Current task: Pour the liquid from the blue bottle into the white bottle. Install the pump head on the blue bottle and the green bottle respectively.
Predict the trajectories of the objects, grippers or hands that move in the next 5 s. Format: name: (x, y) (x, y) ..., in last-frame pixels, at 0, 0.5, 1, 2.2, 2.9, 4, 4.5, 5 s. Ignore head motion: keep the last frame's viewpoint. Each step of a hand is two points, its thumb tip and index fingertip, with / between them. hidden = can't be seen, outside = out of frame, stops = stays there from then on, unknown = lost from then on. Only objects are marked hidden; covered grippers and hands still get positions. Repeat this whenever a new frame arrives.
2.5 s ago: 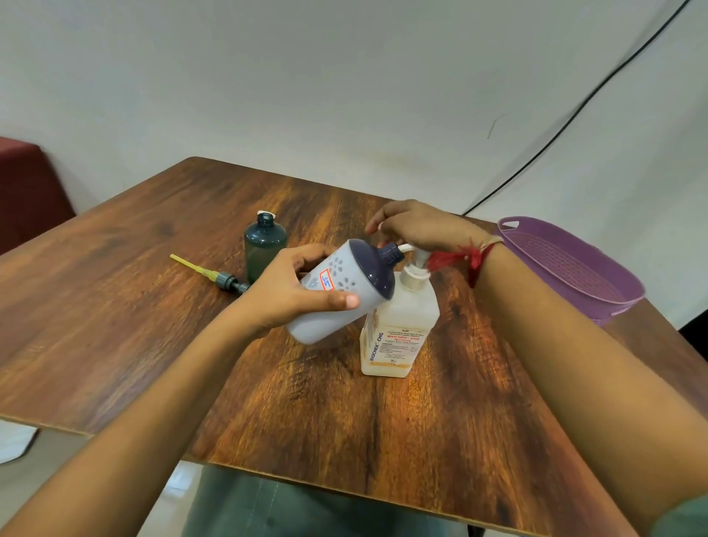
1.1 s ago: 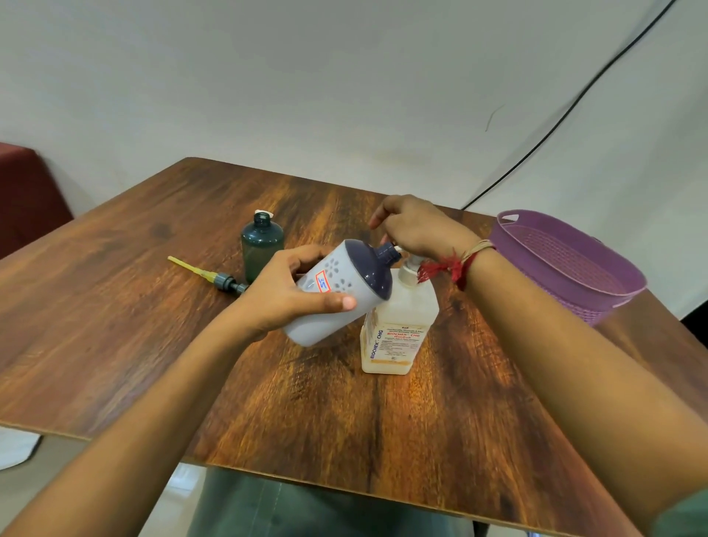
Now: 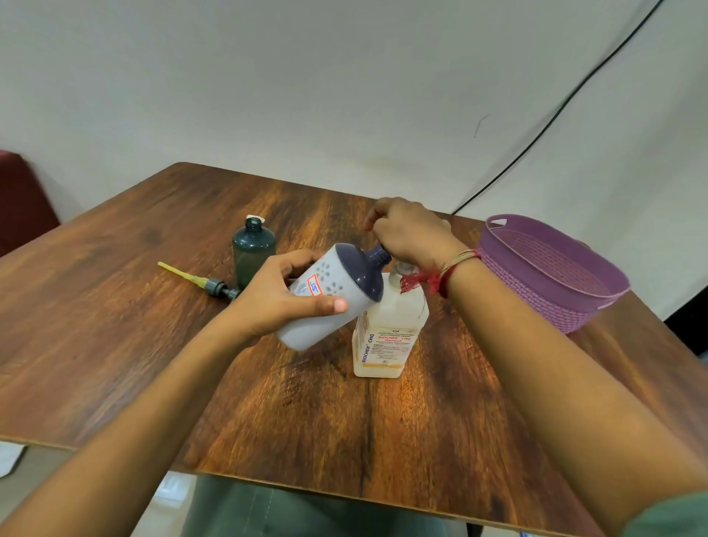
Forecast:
blue bottle with white label: (333, 296) (332, 294) (337, 294) (303, 321) (318, 303) stops
large white pump bottle: (391, 323) (391, 322) (390, 322) (391, 319) (391, 302) (388, 304) (377, 302) (372, 298)
dark green pump head with yellow tube: (214, 287) (214, 287) (214, 287) (214, 287) (214, 287) (214, 287) (214, 289) (162, 252)
left hand: (341, 303)/(341, 273) (339, 303)/(340, 270) (344, 303)/(343, 272) (318, 337)/(292, 296) (336, 326)/(306, 281) (191, 298)/(198, 269) (205, 298)/(219, 277) (176, 262)/(173, 244)
right hand: (380, 224)/(362, 228) (374, 227)/(358, 237) (370, 218)/(357, 225) (362, 352)/(402, 281) (366, 326)/(399, 281) (382, 321)/(427, 275) (374, 324)/(415, 275) (401, 309)/(441, 278)

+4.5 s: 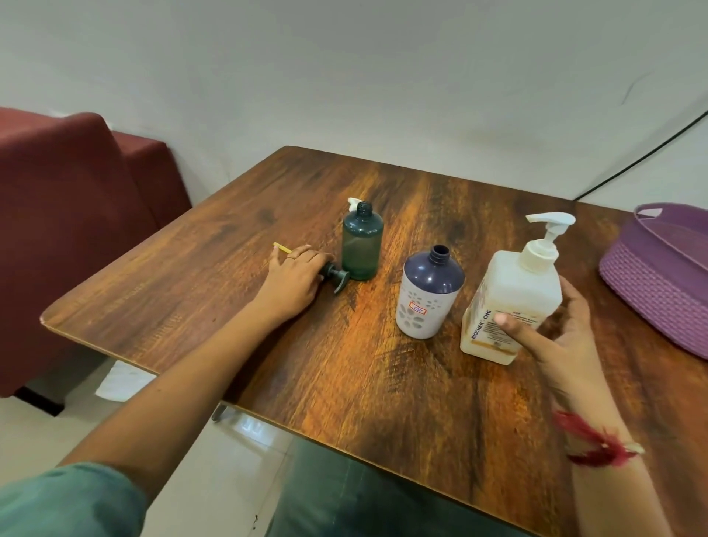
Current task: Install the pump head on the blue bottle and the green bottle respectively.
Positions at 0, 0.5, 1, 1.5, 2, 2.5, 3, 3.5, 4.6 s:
dark green pump head with yellow tube: (326, 270) (298, 234) (423, 135) (458, 128) (451, 206) (452, 238) (443, 247) (445, 244) (443, 249)
left hand: (316, 277)/(328, 258) (304, 244)/(301, 226) (428, 149)/(424, 133) (458, 140)/(454, 123) (449, 219)/(451, 203) (447, 290)/(435, 242) (446, 293)/(438, 248) (450, 293)/(436, 246) (442, 292)/(432, 245)
right hand: (500, 324)/(546, 272) (538, 312)/(593, 280) (510, 288)/(520, 267) (531, 264)/(545, 242) (457, 232)/(481, 191) (437, 243)/(443, 212) (426, 254)/(468, 204) (440, 252)/(444, 225) (427, 257)/(474, 213)

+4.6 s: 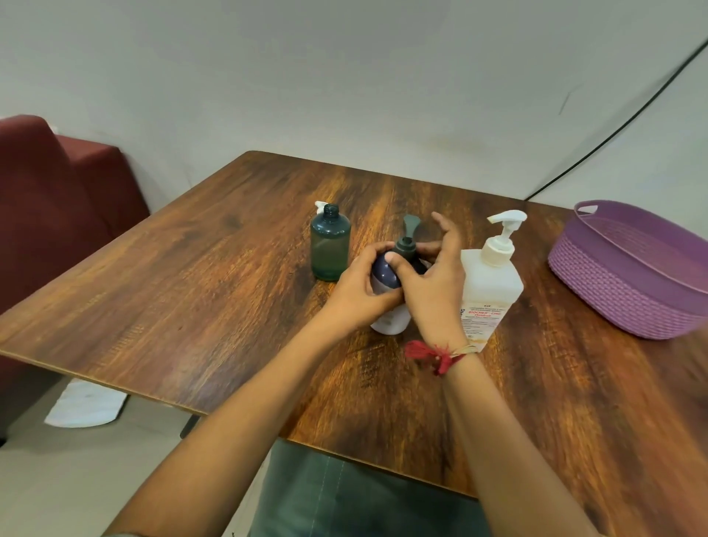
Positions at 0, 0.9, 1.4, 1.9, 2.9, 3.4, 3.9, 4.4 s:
blue bottle with white label: (389, 291) (386, 290) (385, 292) (383, 291) (399, 278) stops
white pump head with clear tube: (320, 206) (320, 206) (320, 206) (320, 206) (320, 206) (320, 206) (305, 199) (268, 88)
left hand: (407, 287)/(396, 243) (407, 283)/(394, 243) (407, 289)/(397, 246) (399, 286)/(392, 246) (286, 208)/(289, 196) (324, 210)/(326, 195) (310, 211)/(316, 208) (282, 97)/(284, 85)
right hand: (392, 254)/(433, 211) (395, 250)/(399, 225) (393, 251)/(399, 231) (390, 254)/(396, 234) (329, 260)/(352, 213) (313, 253)/(332, 203) (314, 259)/(331, 208) (322, 255)/(344, 205)

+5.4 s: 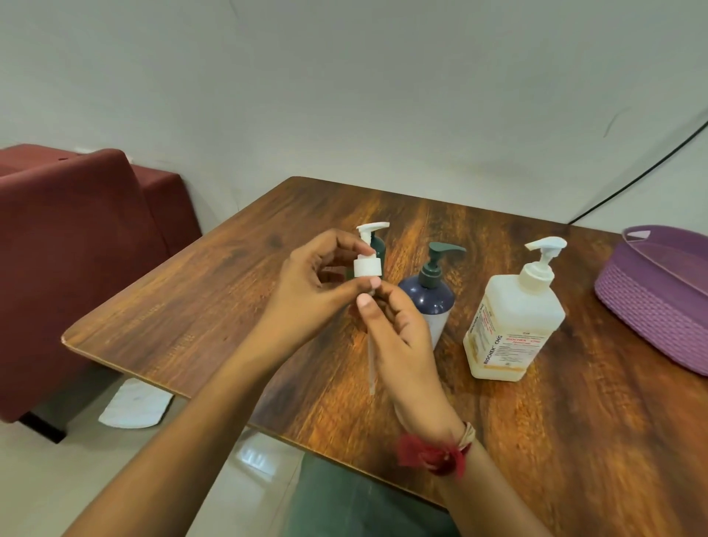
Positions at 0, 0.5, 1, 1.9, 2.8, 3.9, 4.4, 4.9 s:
blue bottle with white label: (429, 310) (429, 310) (429, 310) (409, 323) (398, 325) stops
dark green pump head with yellow tube: (430, 272) (430, 272) (430, 272) (421, 274) (407, 282) (415, 261) (441, 215) (484, 193)
white pump head with clear tube: (367, 266) (377, 277) (392, 279) (452, 286) (440, 283) (450, 269) (475, 232) (515, 217)
left hand: (378, 280)/(371, 251) (390, 291)/(373, 250) (394, 307)/(367, 245) (432, 342)/(417, 287) (407, 345)/(407, 291) (408, 344)/(405, 290) (400, 353)/(398, 279) (378, 278)/(348, 243)
right hand: (359, 295)/(356, 272) (386, 280)/(374, 268) (387, 279)/(382, 269) (412, 281)/(418, 274) (406, 289)/(412, 258) (414, 272)/(440, 225) (437, 207)/(451, 199) (481, 185)/(497, 184)

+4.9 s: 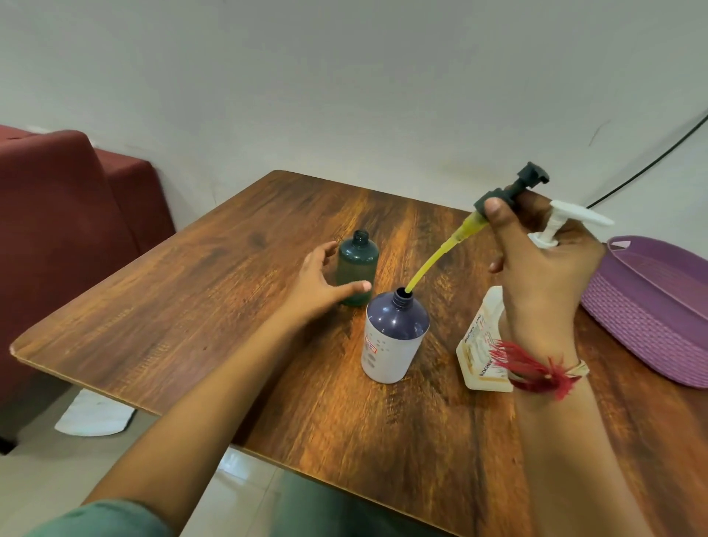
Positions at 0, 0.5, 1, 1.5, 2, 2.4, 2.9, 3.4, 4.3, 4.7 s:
dark green pump head with yellow tube: (493, 204) (488, 156) (392, 164) (351, 223) (346, 245) stops
white pump head with clear tube: (544, 237) (540, 191) (431, 178) (384, 209) (364, 224) (360, 225) (362, 226) (371, 227) (384, 228) (373, 238)
green bottle: (356, 269) (352, 273) (343, 287) stops
left hand: (372, 285)/(339, 246) (375, 288)/(352, 249) (364, 303)/(346, 263) (365, 302)/(345, 262) (365, 302)/(344, 265) (366, 304)/(343, 265) (364, 303)/(343, 262) (365, 304)/(344, 264) (348, 254)/(351, 250) (365, 278)/(350, 247)
right hand: (494, 196)/(506, 194) (492, 146)/(497, 148) (387, 156)/(398, 150) (341, 223)/(357, 206) (333, 250)/(350, 240) (337, 255)/(340, 235) (327, 252)/(350, 198) (337, 252)/(356, 198) (372, 251)/(359, 231) (341, 264)/(346, 251)

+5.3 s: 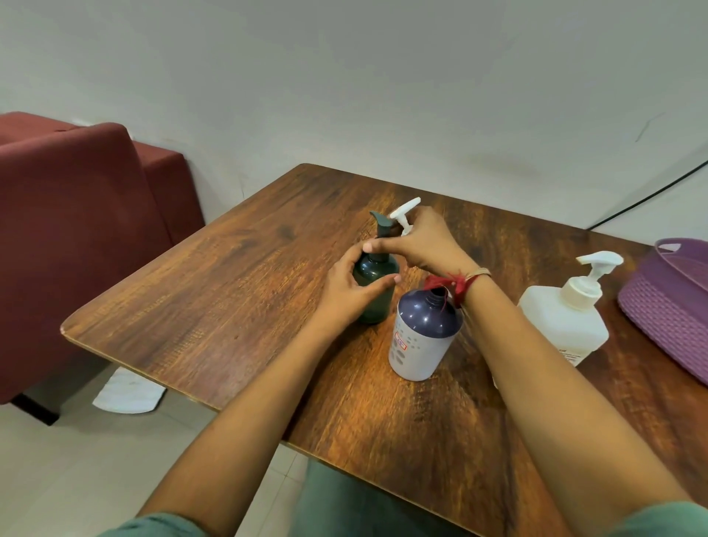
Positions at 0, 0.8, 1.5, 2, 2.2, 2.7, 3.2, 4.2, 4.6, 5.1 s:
dark green pump head with yellow tube: (384, 235) (381, 247) stops
white pump head with clear tube: (406, 227) (424, 214) (514, 174) (457, 248) (441, 262) (438, 286) stops
left hand: (400, 273)/(384, 245) (404, 278)/(380, 241) (411, 316)/(401, 291) (448, 344)/(412, 290) (448, 344)/(412, 292) (447, 344)/(411, 291) (444, 343)/(408, 293) (445, 345)/(411, 292) (441, 348)/(414, 292) (442, 343)/(422, 289)
right hand: (364, 244)/(378, 235) (380, 240)/(394, 214) (460, 150)/(456, 155) (417, 227)/(420, 247) (414, 226)/(413, 255) (422, 292)/(416, 262) (407, 313)/(422, 267) (431, 305)/(422, 272) (431, 302)/(427, 268) (430, 295)/(423, 277)

